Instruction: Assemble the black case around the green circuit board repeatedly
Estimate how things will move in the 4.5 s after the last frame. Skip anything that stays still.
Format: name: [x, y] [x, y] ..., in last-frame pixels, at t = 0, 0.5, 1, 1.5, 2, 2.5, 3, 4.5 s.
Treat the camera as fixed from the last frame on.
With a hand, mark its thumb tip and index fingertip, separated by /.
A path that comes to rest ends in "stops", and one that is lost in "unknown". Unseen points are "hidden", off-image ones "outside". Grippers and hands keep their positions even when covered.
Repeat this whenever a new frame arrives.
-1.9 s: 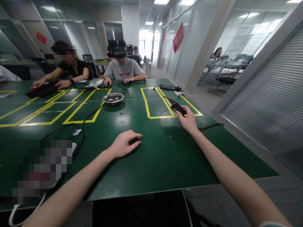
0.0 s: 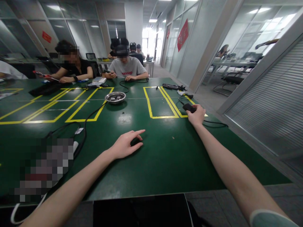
green circuit board with power cord: hidden hidden [188, 112] [188, 112] [188, 113] [188, 111] [162, 117] [148, 135]
black case top half: [189, 107] [190, 108] [192, 109] [192, 108] [192, 109] [189, 108] [163, 114] [147, 129]
black case bottom half: [188, 110] [188, 111] [185, 113] [184, 113] [184, 113] [184, 113] [161, 121] [150, 145]
left hand: [141, 144]/[146, 132] [142, 144]/[146, 132] [142, 144]/[146, 139] [142, 144]/[145, 141] [142, 144]/[144, 142] [142, 144]/[145, 143] [141, 142]/[145, 136] [142, 144]/[145, 131]
right hand: [187, 111]/[191, 108] [187, 111]/[191, 107] [189, 109]/[192, 107] [190, 111]/[192, 107] [194, 109]/[195, 107] [186, 113]/[187, 109] [162, 121]/[161, 116] [149, 140]/[155, 138]

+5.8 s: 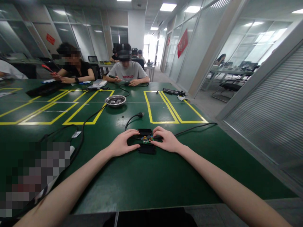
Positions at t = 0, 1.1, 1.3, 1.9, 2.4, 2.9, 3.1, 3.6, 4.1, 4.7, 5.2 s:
green circuit board with power cord: [147, 139] [146, 138] [145, 139] [144, 136] [145, 139] [146, 147] [146, 147] [146, 146] stops
left hand: [139, 146]/[140, 134] [131, 139]/[133, 139] [131, 140]/[129, 142] [134, 133]/[123, 141] [135, 134]/[122, 142] [138, 142]/[122, 147] [139, 143]/[123, 147] [138, 146]/[126, 149] [137, 146]/[134, 148] [139, 150]/[140, 132] [139, 149]/[141, 139]
right hand: [151, 142]/[153, 140] [153, 139]/[155, 139] [157, 136]/[165, 141] [159, 132]/[172, 137] [161, 134]/[173, 138] [161, 140]/[174, 140] [161, 140]/[175, 139] [161, 142]/[176, 139] [162, 146]/[175, 141] [151, 142]/[148, 132] [154, 140]/[152, 140]

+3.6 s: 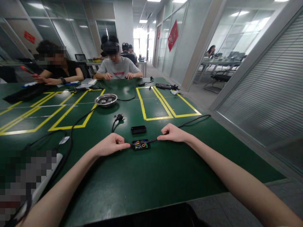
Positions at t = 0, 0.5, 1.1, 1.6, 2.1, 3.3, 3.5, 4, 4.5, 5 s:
black case top half: [139, 130] [139, 130] [139, 129] [140, 135] [137, 141] [140, 140] [140, 141] [138, 144] [140, 142] [151, 125]
black case bottom half: [141, 148] [141, 148] [141, 148] [141, 148] [138, 147] [141, 147] [142, 146] [142, 148] [140, 146] [150, 128]
left hand: [132, 146]/[120, 151] [131, 146]/[129, 148] [135, 150]/[134, 131] [134, 148]/[135, 138] [134, 149]/[138, 137] [137, 147]/[140, 136] [138, 147]/[139, 137] [139, 148]/[137, 145] [139, 147]/[136, 143] [135, 142]/[139, 129]
right hand: [156, 139]/[171, 135] [157, 143]/[170, 137] [146, 140]/[143, 130] [149, 138]/[147, 137] [148, 147]/[145, 149] [146, 150]/[143, 143] [144, 147]/[141, 142] [144, 148]/[140, 144] [142, 148]/[142, 140] [151, 129]/[148, 122]

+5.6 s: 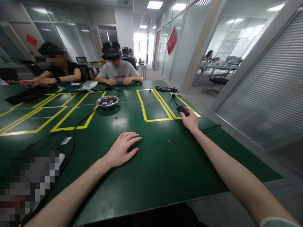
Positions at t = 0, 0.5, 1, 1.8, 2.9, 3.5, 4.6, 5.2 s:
green circuit board with power cord: hidden hidden [183, 116] [185, 115] [190, 114] [171, 119] [141, 150] [141, 150]
black case top half: [183, 110] [185, 113] [183, 113] [186, 112] [187, 112] [171, 117] [137, 139] [137, 138]
black case bottom half: [182, 113] [183, 115] [182, 119] [183, 117] [181, 117] [166, 123] [144, 165] [144, 164]
left hand: [137, 148]/[143, 140] [137, 150]/[143, 142] [138, 150]/[143, 144] [138, 151]/[143, 146] [137, 152]/[142, 149] [137, 151]/[142, 148] [140, 162]/[139, 141] [136, 154]/[133, 148]
right hand: [181, 113]/[183, 109] [184, 114]/[187, 111] [186, 113]/[188, 112] [179, 116]/[182, 115] [186, 115]/[188, 112] [169, 122]/[169, 118] [142, 154]/[139, 149] [144, 159]/[136, 144]

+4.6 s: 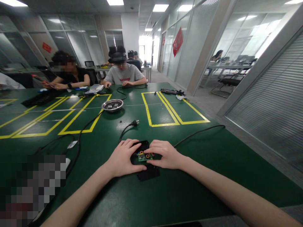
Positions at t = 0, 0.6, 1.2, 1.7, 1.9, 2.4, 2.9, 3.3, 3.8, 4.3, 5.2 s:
green circuit board with power cord: [145, 156] [146, 157] [142, 148] [143, 150] [144, 151] [143, 151] [144, 151] [145, 163] [145, 161] [145, 160] [144, 158]
black case top half: [142, 145] [142, 144] [139, 139] [139, 141] [139, 141] [140, 142] stops
black case bottom half: [149, 173] [148, 172] [144, 161] [145, 164] [145, 164] [143, 165] [143, 165] [143, 165] [142, 169] [145, 164] [144, 161]
left hand: [144, 170]/[143, 147] [140, 160]/[138, 154] [135, 148]/[134, 148] [136, 150]/[134, 151] [137, 150]/[134, 152] [137, 151]/[134, 154] [132, 142]/[124, 152] [136, 156]/[123, 162] [140, 177]/[130, 164] [139, 168]/[139, 159] [136, 157]/[131, 163]
right hand: [147, 162]/[144, 155] [148, 167]/[140, 150] [144, 159]/[140, 145] [144, 162]/[142, 147] [144, 162]/[142, 147] [144, 154]/[142, 144] [151, 141]/[158, 149] [151, 150]/[162, 158] [152, 150]/[162, 158] [151, 149]/[160, 157] [151, 152]/[157, 156]

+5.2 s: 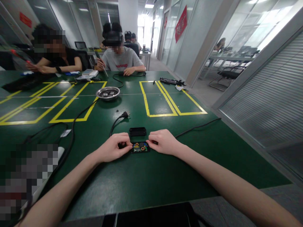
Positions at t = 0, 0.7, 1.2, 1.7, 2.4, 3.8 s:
black case top half: [138, 132] [139, 135] [140, 134] [140, 137] [140, 140] [150, 127]
black case bottom half: [141, 151] [141, 151] [141, 151] [141, 151] [140, 145] [149, 131]
left hand: [133, 146]/[127, 152] [135, 152]/[137, 128] [135, 151]/[139, 131] [135, 151]/[138, 134] [138, 145]/[140, 139] [135, 139]/[138, 126]
right hand: [147, 141]/[153, 145] [147, 138]/[141, 133] [146, 138]/[142, 132] [146, 140]/[141, 135] [143, 146]/[142, 142] [150, 132]/[144, 121]

